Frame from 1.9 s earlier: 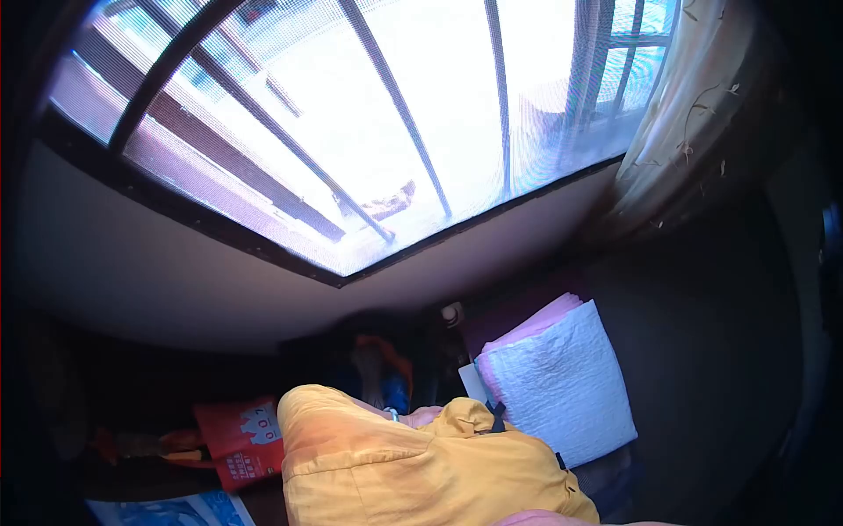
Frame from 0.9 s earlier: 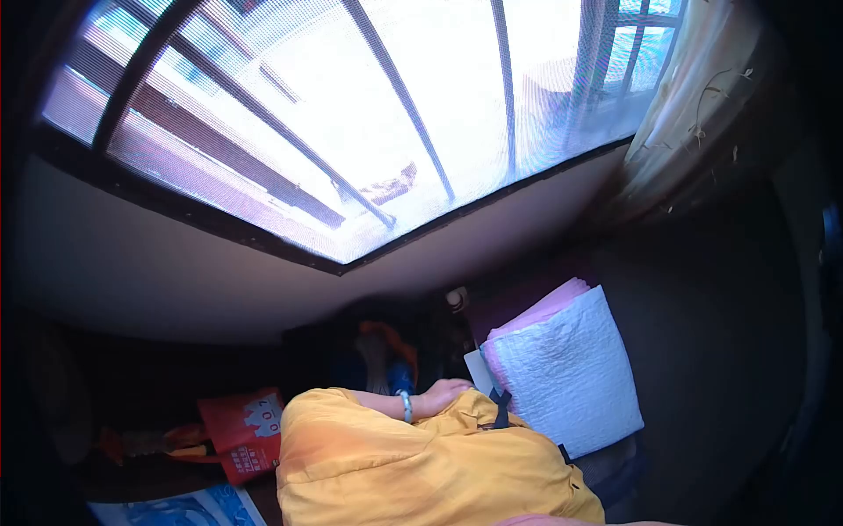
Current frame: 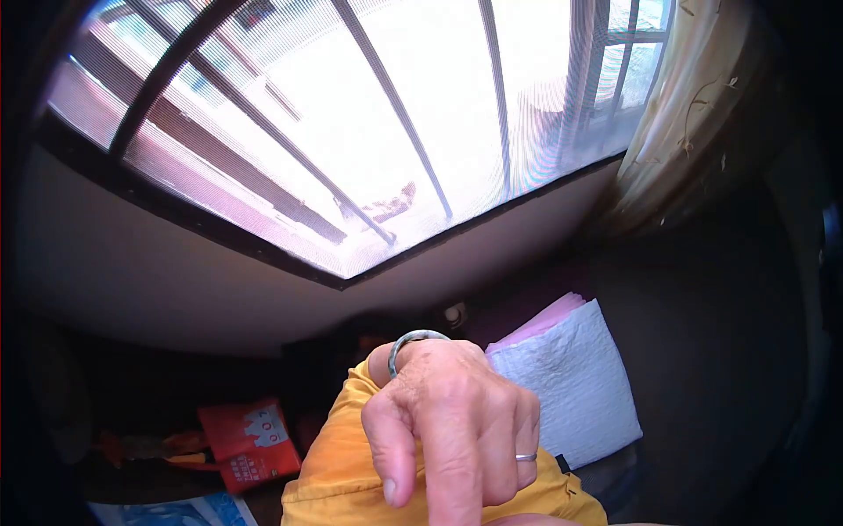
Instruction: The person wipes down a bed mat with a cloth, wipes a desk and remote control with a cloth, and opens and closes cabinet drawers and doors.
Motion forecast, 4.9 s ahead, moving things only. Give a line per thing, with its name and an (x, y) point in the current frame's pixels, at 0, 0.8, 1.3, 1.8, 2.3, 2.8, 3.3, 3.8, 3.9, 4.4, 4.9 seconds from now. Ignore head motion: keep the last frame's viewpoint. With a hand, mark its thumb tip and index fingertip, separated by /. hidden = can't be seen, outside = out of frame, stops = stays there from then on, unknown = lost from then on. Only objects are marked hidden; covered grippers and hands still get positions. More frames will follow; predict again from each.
left hand: (389, 503)/outside (422, 513)/outside (405, 504)/outside (511, 410)/(535, 434) (458, 417)/(458, 424) (464, 421)/(468, 430) (461, 419)/(465, 429) (458, 423)/(462, 434) (456, 424)/(461, 435) (452, 434)/(457, 443) (447, 440)/(448, 443)
right hand: (538, 439)/(538, 443) (538, 434)/(538, 438) (537, 435)/(537, 438) (539, 433)/(538, 437) (541, 430)/(540, 434) (540, 430)/(539, 434) (540, 432)/(538, 435) (540, 438)/(538, 442) (540, 440)/(538, 443) (539, 445)/(537, 449) (539, 461)/(536, 463)

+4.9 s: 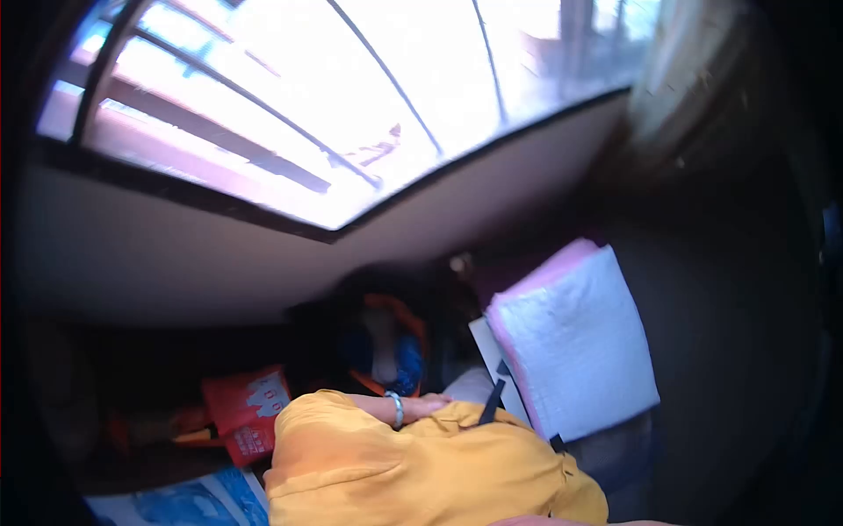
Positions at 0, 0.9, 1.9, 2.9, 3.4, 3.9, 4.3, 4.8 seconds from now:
left hand: (452, 402)/(454, 404) (550, 312)/(562, 289) (477, 326)/(470, 308) (550, 450)/(553, 436) (552, 483)/(553, 472) (560, 473)/(559, 463) (588, 472)/(590, 466) (582, 471)/(581, 461)
right hand: (551, 424)/(548, 426) (621, 362)/(636, 346) (565, 471)/(577, 461) (577, 474)/(586, 473) (612, 466)/(616, 464) (613, 461)/(614, 460) (618, 476)/(615, 476) (515, 520)/(518, 517)

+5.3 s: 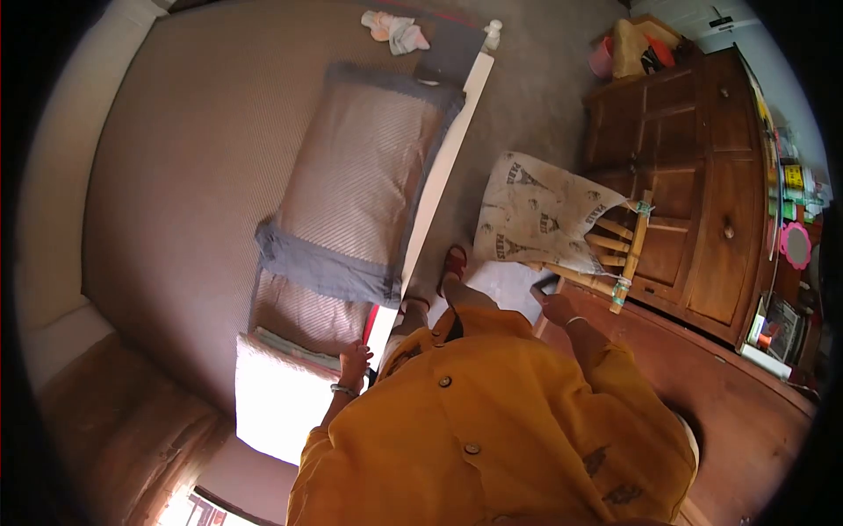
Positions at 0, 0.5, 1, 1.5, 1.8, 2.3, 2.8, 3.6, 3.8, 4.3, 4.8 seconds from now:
left hand: (365, 348)/(363, 340) (410, 286)/(406, 277) (448, 203)/(442, 199) (488, 142)/(481, 142) (511, 125)/(504, 125) (555, 71)/(548, 74) (574, 47)/(567, 49) (585, 36)/(578, 38) (575, 26)/(569, 29) (558, 9)/(553, 13) outside
right hand: (545, 307)/(544, 302) (673, 199)/(681, 185) (761, 207)/(774, 196) (762, 202)/(775, 195) (765, 200)/(776, 197) (779, 201)/(780, 203) (779, 209)/(781, 210) (689, 88)/(691, 88) (680, 86)/(680, 85) (657, 47)/(655, 45) outside

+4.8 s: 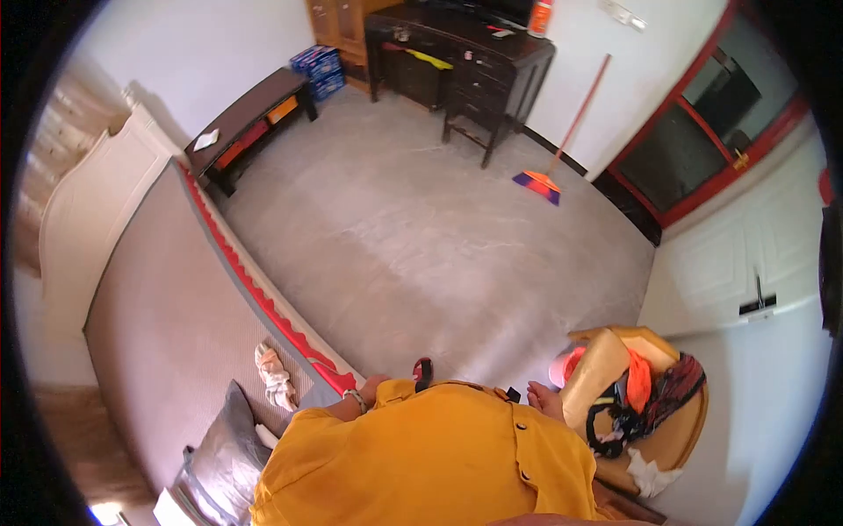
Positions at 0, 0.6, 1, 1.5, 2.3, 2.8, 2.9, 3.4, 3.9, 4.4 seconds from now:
left hand: (395, 390)/(392, 390) (402, 387)/(401, 387) (377, 389)/(379, 388) (329, 364)/(331, 362) (331, 325)/(333, 331) (290, 325)/(295, 326) (279, 329)/(285, 329) (269, 322)/(274, 325) (276, 297)/(283, 302) (281, 326)/(287, 330)
right hand: (529, 397)/(531, 385) (535, 301)/(530, 295) (450, 264)/(445, 261) (374, 243)/(365, 240) (324, 183)/(322, 187) (259, 207)/(256, 212) (248, 214)/(245, 219) (215, 222)/(213, 228) (146, 249)/(145, 254) (214, 324)/(216, 331)

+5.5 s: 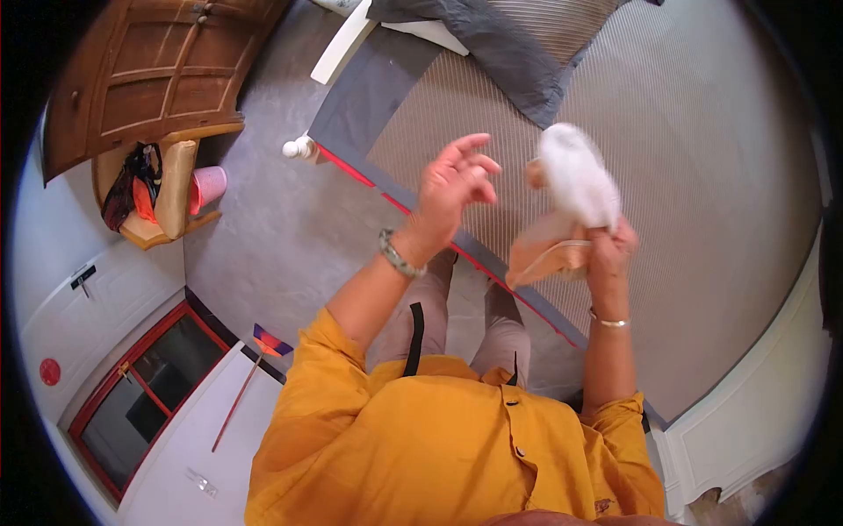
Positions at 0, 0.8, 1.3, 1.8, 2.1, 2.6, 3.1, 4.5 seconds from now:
white and pink cloth: (566, 204) (493, 121) (392, 130) (659, 310) (530, 204) (711, 284) (602, 118) (731, 227)
left hand: (478, 169)/(486, 150) (410, 303)/(414, 297) (406, 273)/(410, 265) (505, 166)/(509, 148) (564, 146)/(570, 127) (603, 117)/(594, 88) (603, 121)/(597, 90) (617, 86)/(612, 57)
right hand: (583, 213)/(579, 199) (431, 140)/(442, 102) (407, 183)/(390, 169) (651, 295)/(663, 294) (526, 243)/(527, 231) (689, 294)/(700, 294) (644, 131)/(644, 117) (726, 216)/(737, 215)

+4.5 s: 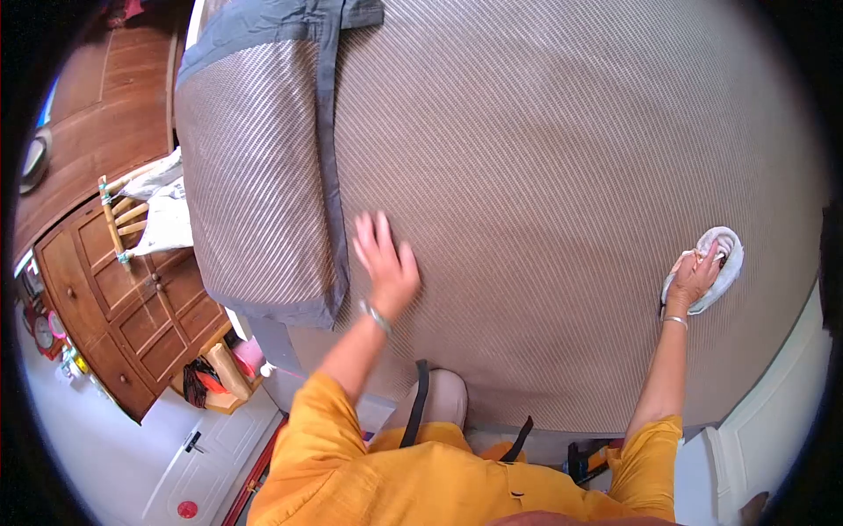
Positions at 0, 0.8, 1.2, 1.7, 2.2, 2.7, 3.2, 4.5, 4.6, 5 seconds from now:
white and pink cloth: (705, 267) (708, 266) (708, 266) (666, 195) outside (557, 100) outside outside outside outside
left hand: (405, 244)/(375, 213) (383, 136)/(350, 109) (376, 103)/(343, 82) (380, 111)/(342, 86) (379, 116)/(343, 90) (380, 115)/(343, 90) (381, 115)/(343, 91) outside outside outside
right hand: (693, 254)/(715, 240) (694, 254)/(716, 240) (693, 254)/(715, 242) (623, 188)/(644, 163) outside (526, 112)/(545, 76) outside outside outside unknown

